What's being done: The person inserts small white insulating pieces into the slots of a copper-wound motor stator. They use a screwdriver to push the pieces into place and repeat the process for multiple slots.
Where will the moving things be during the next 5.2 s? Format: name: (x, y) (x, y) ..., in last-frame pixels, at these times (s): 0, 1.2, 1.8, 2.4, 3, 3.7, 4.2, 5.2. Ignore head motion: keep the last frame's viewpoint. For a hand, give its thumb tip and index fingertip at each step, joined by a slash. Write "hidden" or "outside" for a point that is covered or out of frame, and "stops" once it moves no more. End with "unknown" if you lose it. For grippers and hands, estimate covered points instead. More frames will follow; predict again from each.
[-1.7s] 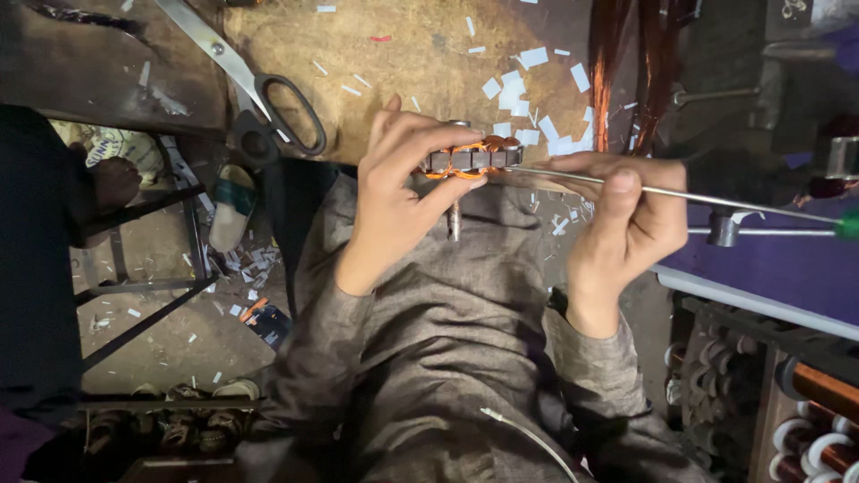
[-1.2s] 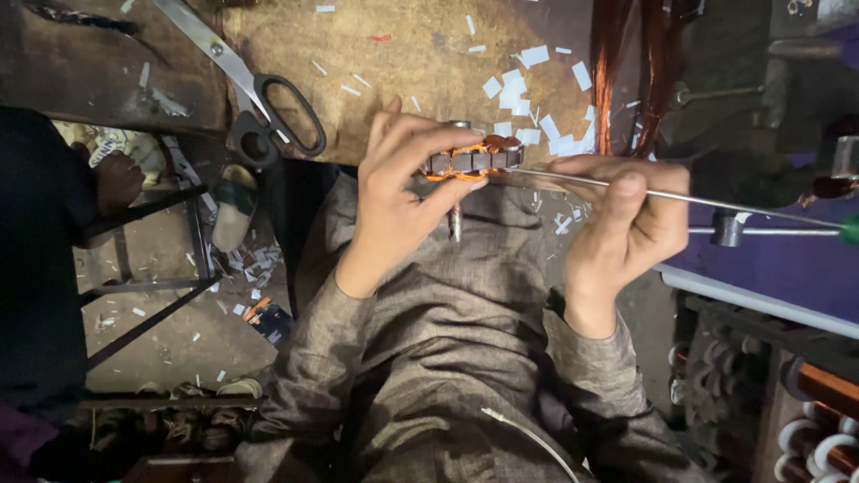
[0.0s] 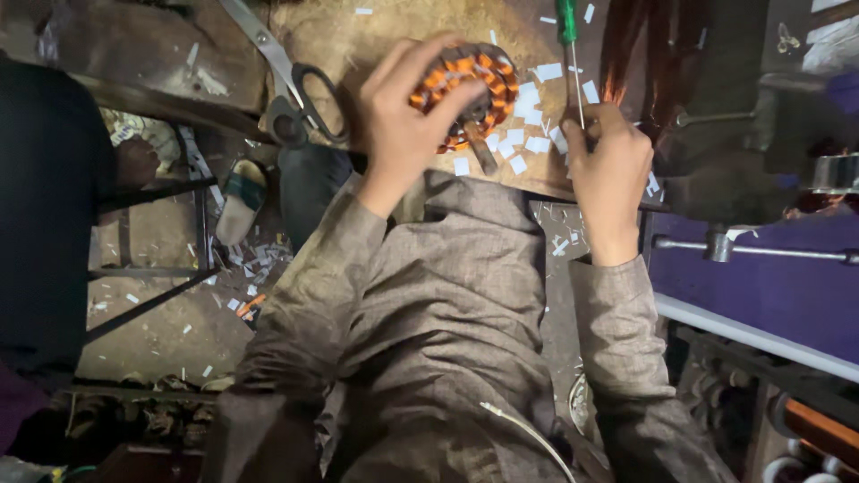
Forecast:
copper-wound motor stator with shaft: (463, 97) (438, 79) (438, 79) (438, 79) (438, 79) (457, 122) (460, 136) (456, 133)
small white insulating piece: hidden (503, 201) (456, 226) (456, 226) (521, 196) (540, 151) (513, 144) (512, 137)
left hand: (475, 82)/(452, 39) (472, 212)/(469, 195) (452, 229)/(450, 223) (456, 235)/(452, 221) (406, 116)/(402, 122) (461, 139)/(446, 60) (466, 157)/(456, 100) (472, 150)/(460, 98)
right hand: (569, 123)/(585, 115) (506, 210)/(517, 189) (459, 239)/(461, 225) (462, 236)/(459, 223) (519, 202)/(523, 194) (541, 152)/(552, 148) (517, 146)/(524, 138) (517, 141)/(523, 131)

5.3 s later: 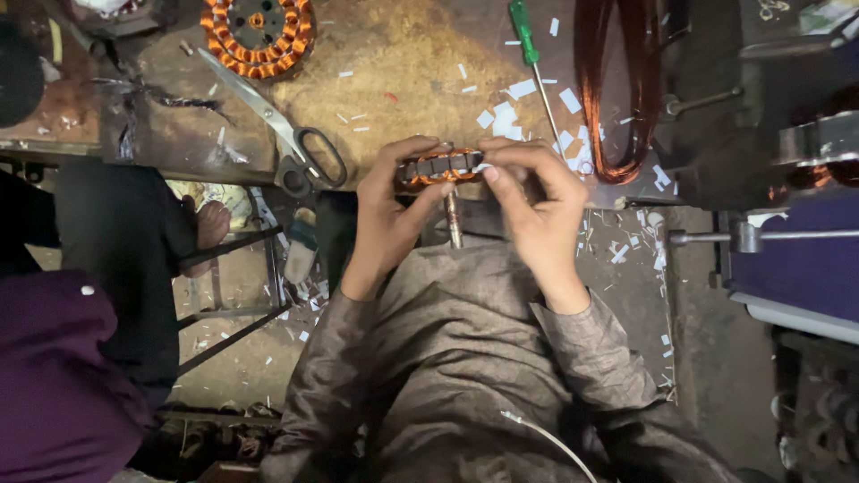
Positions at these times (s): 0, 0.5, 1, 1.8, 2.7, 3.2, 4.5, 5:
copper-wound motor stator with shaft: (444, 168) (448, 173) (446, 172) (445, 176) (454, 181) (458, 182) (465, 192) (466, 217)
small white insulating piece: (482, 166) (495, 155) (487, 168) (462, 194) (466, 186) (468, 185) (466, 198) (465, 212)
left hand: (450, 184)/(431, 143) (450, 190)/(430, 149) (447, 191)/(434, 153) (452, 206)/(439, 157) (455, 198)/(450, 161) (461, 195)/(459, 160) (456, 209)/(449, 174) (475, 244)/(444, 194)
right hand: (489, 169)/(493, 159) (496, 159)/(505, 152) (488, 167)/(496, 162) (472, 200)/(470, 195) (472, 199)/(470, 191) (480, 193)/(473, 185) (474, 195)/(479, 168) (457, 227)/(477, 191)

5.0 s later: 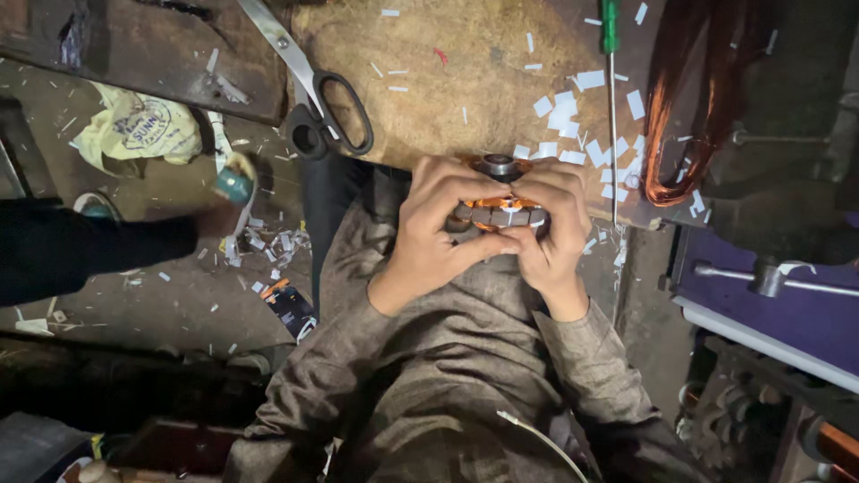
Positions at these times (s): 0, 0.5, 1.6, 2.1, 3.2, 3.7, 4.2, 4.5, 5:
copper-wound motor stator with shaft: (501, 212) (488, 181) (458, 176) (457, 179) (447, 174) (449, 172) (463, 163) (479, 165) (487, 160)
long green-handled screwdriver: (612, 98) (612, 98) (612, 98) (612, 98) (612, 98) (612, 98) (612, 98) (620, 104) (655, 98)
small white insulating piece: (510, 211) (513, 178) hidden hidden hidden hidden hidden hidden hidden
left hand: (515, 249)/(495, 187) (482, 204)/(467, 156) (445, 197)/(442, 188) (449, 199)/(448, 189) (438, 195)/(447, 186) (440, 193)/(446, 185) (450, 186)/(457, 179) (464, 190)/(468, 182) (466, 185)/(471, 176)
right hand: (499, 226)/(522, 187) (506, 194)/(525, 156) (486, 194)/(505, 196) (487, 195)/(500, 191) unknown

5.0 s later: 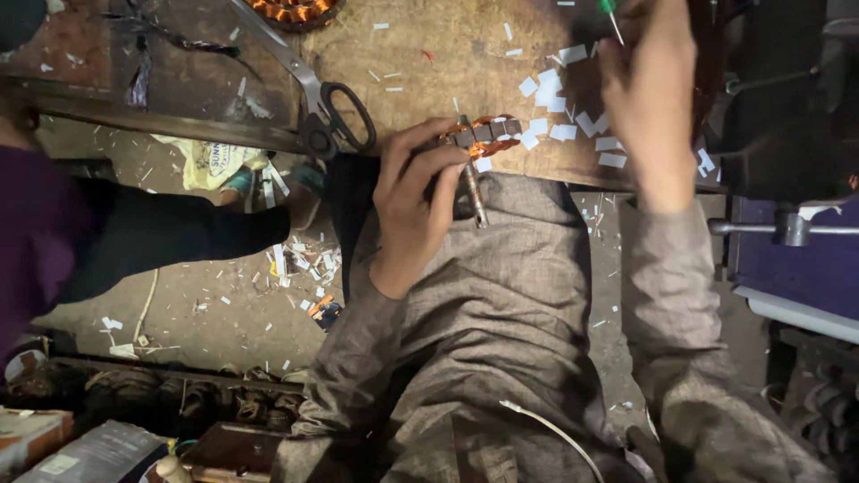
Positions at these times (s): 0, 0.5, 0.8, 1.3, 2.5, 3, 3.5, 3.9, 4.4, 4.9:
copper-wound motor stator with shaft: (470, 137) (465, 137) (467, 140) (468, 142) (466, 153) (475, 144) (478, 146) (474, 149) (445, 131) (457, 135)
long green-handled screwdriver: (628, 56) (688, 108) (757, 125) (769, 102) (454, 139) (562, 128) (757, 126) (719, 121) (633, 197) (605, 65)
left hand: (455, 163)/(457, 153) (453, 161)/(456, 153) (457, 163)/(460, 155) (456, 161)/(460, 155) (463, 167)/(459, 138) (477, 155)/(481, 140) (480, 158)/(473, 133) (479, 157)/(469, 132) (442, 130)/(422, 104) (451, 141)/(434, 121)
right hand: (622, 46)/(631, 16) (640, 110)/(632, 104) (653, 119)/(639, 137) (635, 118)/(628, 132) (483, 162)/(494, 133) (516, 144)/(540, 134) (641, 130)/(630, 133) (584, 134)/(576, 134) (540, 169)/(534, 153) (593, 123)/(597, 137)

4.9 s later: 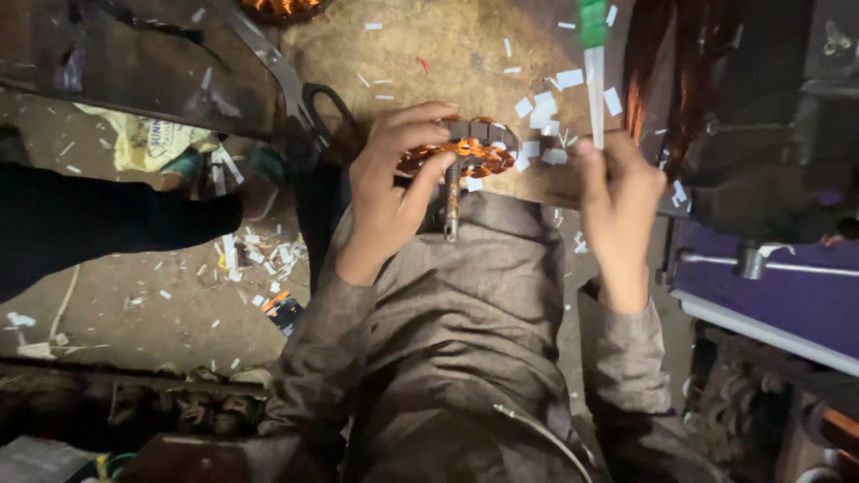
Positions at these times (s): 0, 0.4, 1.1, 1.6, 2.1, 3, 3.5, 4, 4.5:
copper-wound motor stator with shaft: (458, 148) (457, 151) (450, 105) (455, 102) (449, 103) (456, 99) (464, 99) stops
long green-handled screwdriver: (596, 87) (555, 109) stops
small white insulating piece: hidden hidden (479, 180) (479, 180) (479, 180) (479, 180) (500, 206) (477, 243) (474, 251)
left hand: (450, 153)/(437, 132) (446, 160)/(441, 146) (437, 72)/(432, 47) (438, 71)/(432, 43) (436, 69)/(427, 44) (444, 66)/(436, 39) (431, 119)/(415, 100) (476, 244)/(475, 234) (472, 250)/(473, 243)
right hand: (587, 145)/(588, 159) (542, 152)/(560, 143) (516, 158)/(538, 135) (506, 203)/(534, 157) (519, 207)/(534, 176) (517, 209)/(532, 189) (513, 213)/(518, 206) (492, 251)/(495, 240) (486, 259)/(486, 245)

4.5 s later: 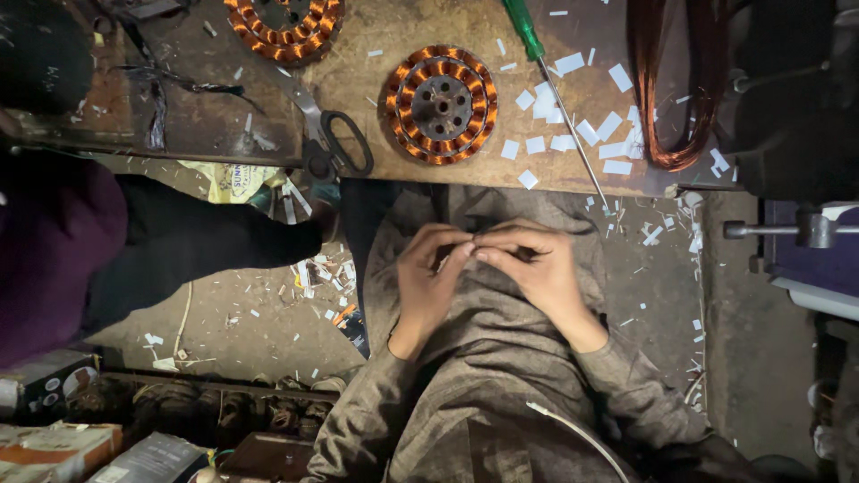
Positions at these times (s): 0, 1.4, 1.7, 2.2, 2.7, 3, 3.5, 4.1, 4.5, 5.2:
copper-wound motor stator with shaft: (440, 105) (440, 105) (449, 117) (452, 168) (454, 180) (452, 180) (449, 181) (455, 170) (447, 166) (439, 177)
small white insulating piece: (475, 247) (525, 146) (530, 152) (482, 182) (473, 201) (472, 191) (467, 185) (467, 169) (458, 176) (444, 186)
left hand: (468, 246)/(469, 239) (412, 75)/(378, 37) (443, 109)/(411, 37) (447, 185)/(426, 142) (451, 200)/(439, 158) (455, 195)/(437, 158) (453, 193)/(438, 155) (450, 182)/(440, 149) (448, 177)/(433, 146) (417, 198)/(407, 164)
right hand: (482, 253)/(481, 240) (527, 154)/(527, 150) (538, 150)/(539, 145) (490, 194)/(494, 188) (478, 208)/(485, 201) (475, 193)/(482, 189) (470, 202)/(471, 194) (482, 190)/(472, 178) (467, 180)/(457, 165) (449, 191)/(447, 155)

